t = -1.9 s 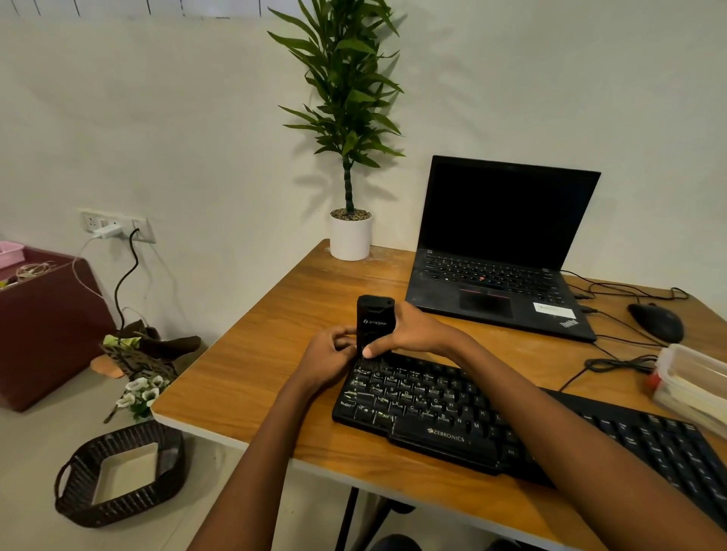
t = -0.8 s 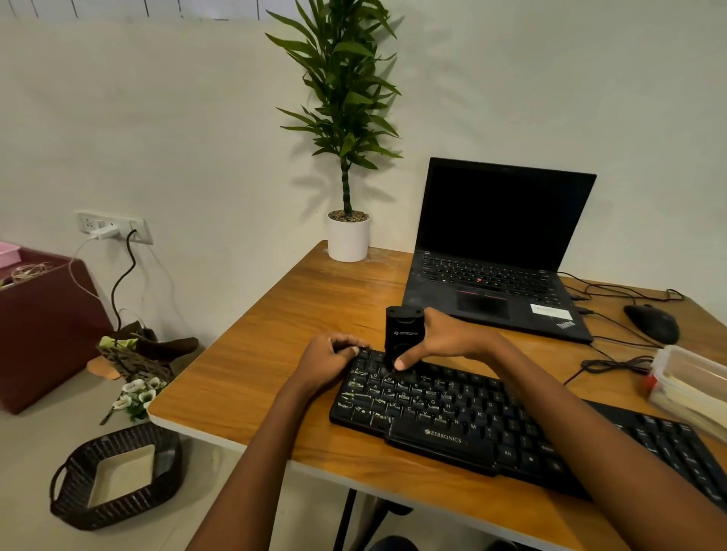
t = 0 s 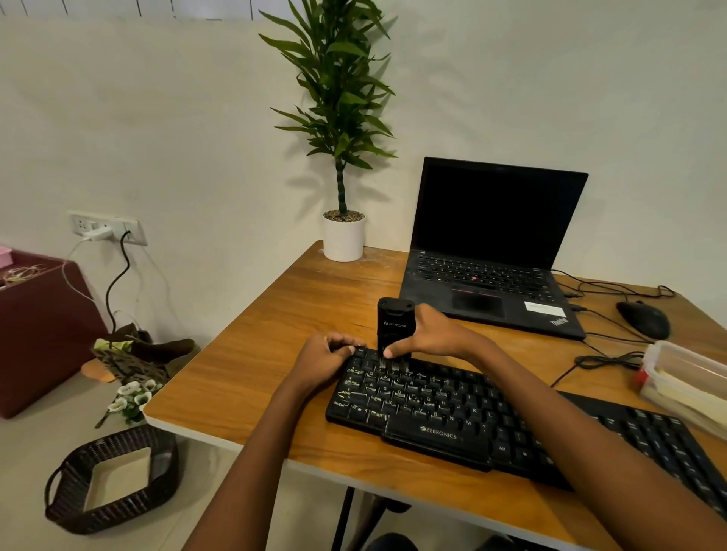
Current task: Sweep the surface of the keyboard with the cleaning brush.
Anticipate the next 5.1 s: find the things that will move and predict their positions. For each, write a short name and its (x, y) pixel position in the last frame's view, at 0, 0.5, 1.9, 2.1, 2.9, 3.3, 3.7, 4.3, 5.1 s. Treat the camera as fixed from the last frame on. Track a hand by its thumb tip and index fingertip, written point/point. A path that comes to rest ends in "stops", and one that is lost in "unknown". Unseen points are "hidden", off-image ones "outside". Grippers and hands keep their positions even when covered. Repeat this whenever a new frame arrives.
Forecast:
black cleaning brush: (395, 329) (413, 338) (441, 343) (449, 344) (455, 345) (433, 340) (374, 328) (487, 349) (460, 346)
right hand: (381, 356)/(384, 330) (406, 360)/(417, 335) (427, 369)/(425, 328) (434, 371)/(430, 329) (442, 367)/(446, 332) (423, 365)/(421, 333) (359, 353)/(365, 325) (476, 379)/(472, 348) (444, 373)/(451, 343)

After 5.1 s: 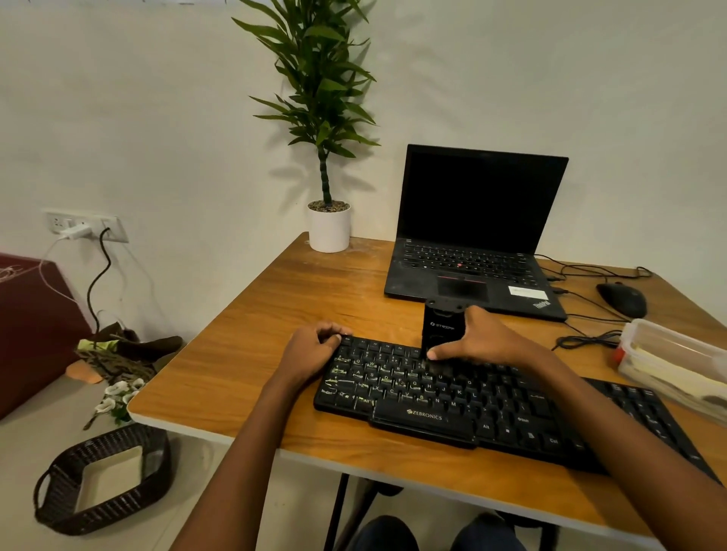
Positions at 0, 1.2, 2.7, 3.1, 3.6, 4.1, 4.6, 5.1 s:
black cleaning brush: (443, 331) (439, 332) (431, 329) (422, 330) (417, 336) stops
right hand: (428, 358)/(434, 328) (427, 358)/(435, 326) (417, 355)/(421, 326) (409, 358)/(409, 327) (403, 361)/(403, 330) (406, 364)/(403, 334) (408, 367)/(398, 332) (400, 360)/(399, 329)

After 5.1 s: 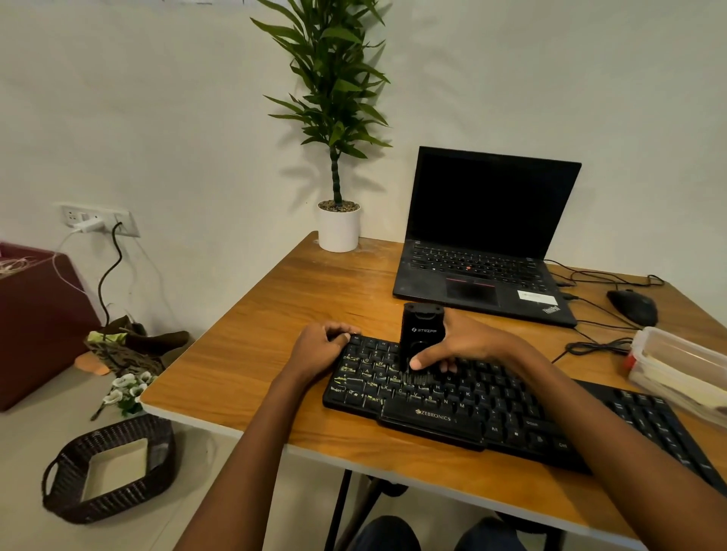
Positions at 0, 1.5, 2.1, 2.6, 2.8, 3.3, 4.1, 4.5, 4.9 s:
black cleaning brush: (421, 336) (404, 328) (385, 331) (401, 328) (405, 329) (381, 334) (375, 322) (378, 320) (365, 323)
right hand: (410, 360)/(409, 329) (390, 355)/(390, 327) (374, 354)/(373, 329) (391, 356)/(388, 329) (393, 355)/(391, 327) (373, 360)/(369, 326) (359, 346)/(362, 323) (363, 344)/(363, 319) (349, 344)/(355, 325)

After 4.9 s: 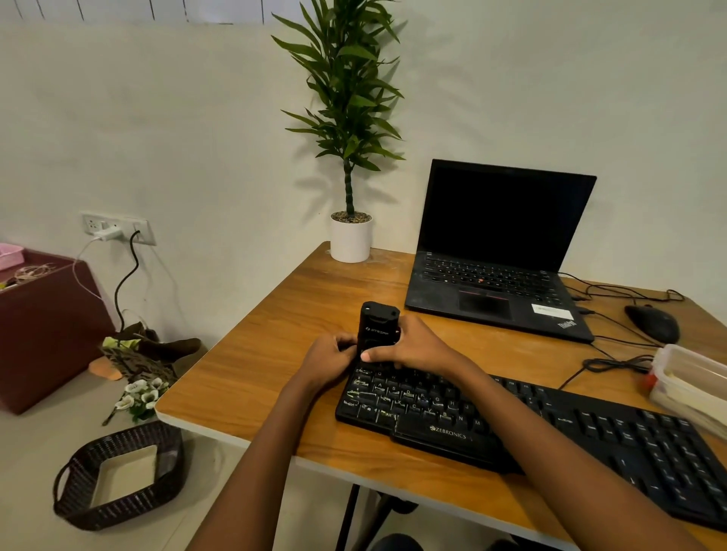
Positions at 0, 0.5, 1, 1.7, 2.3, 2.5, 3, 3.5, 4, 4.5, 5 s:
black cleaning brush: (377, 335) (359, 338) (365, 343) (456, 353) (510, 363) (492, 361) (465, 373) (460, 369) (466, 358) stops
left hand: (362, 349)/(370, 350) (362, 351)/(361, 356) (355, 350)/(359, 356) (359, 347)/(369, 343) (478, 519)/(486, 483) (494, 522)/(479, 468) (474, 465)/(465, 452) (461, 452)/(464, 450) stops
right hand: (361, 356)/(367, 337) (349, 365)/(353, 345) (351, 370)/(351, 340) (442, 383)/(441, 344) (486, 368)/(496, 348) (466, 372)/(475, 352) (447, 390)/(453, 367) (443, 388)/(446, 364) (448, 380)/(455, 358) stops

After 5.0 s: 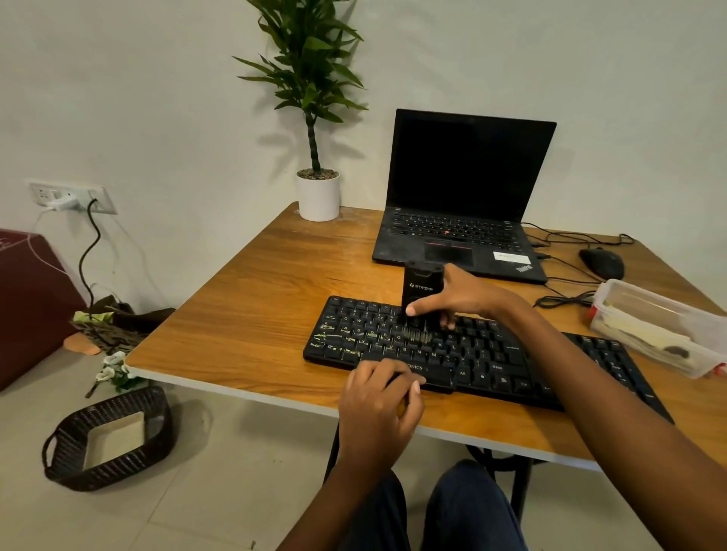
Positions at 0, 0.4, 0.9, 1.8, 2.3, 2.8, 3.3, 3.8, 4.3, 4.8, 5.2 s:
black cleaning brush: (421, 294) (409, 299) (404, 294) (400, 298) (405, 298) (436, 298) (468, 289) (407, 302) (398, 294) (386, 301) (391, 290)
left hand: (413, 378)/(418, 376) (412, 379)/(419, 378) (413, 378)/(418, 379) (414, 379)/(421, 379) (414, 378)/(420, 379) (417, 387)/(423, 378) (357, 339)/(332, 282) (354, 368)/(324, 293) stops
right hand: (407, 315)/(414, 296) (393, 318)/(401, 301) (388, 313)/(397, 295) (388, 319)/(389, 298) (391, 317)/(397, 301) (418, 317)/(430, 296) (471, 268)/(454, 275) (386, 300)/(402, 297) (374, 291)/(390, 287) (364, 298)/(377, 294) (372, 286)/(384, 283)

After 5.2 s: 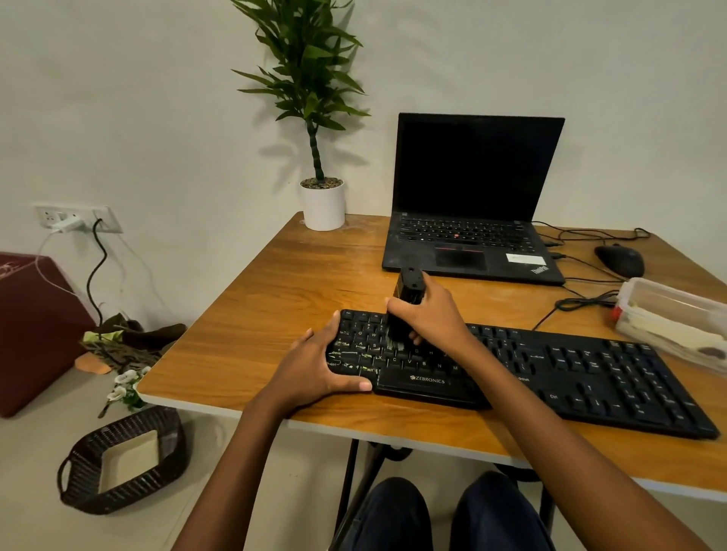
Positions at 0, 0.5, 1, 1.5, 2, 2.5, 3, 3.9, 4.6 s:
black cleaning brush: (406, 302) (403, 307) (403, 306) (405, 300) (399, 309) (378, 308) (375, 304) (369, 300) (366, 301)
right hand: (386, 299)/(399, 295) (383, 305)/(395, 299) (382, 305)/(393, 300) (384, 296)/(395, 288) (379, 308)/(386, 302) (368, 324)/(361, 316) (368, 322)/(356, 309) (363, 319)/(354, 305) (359, 321)/(347, 308)

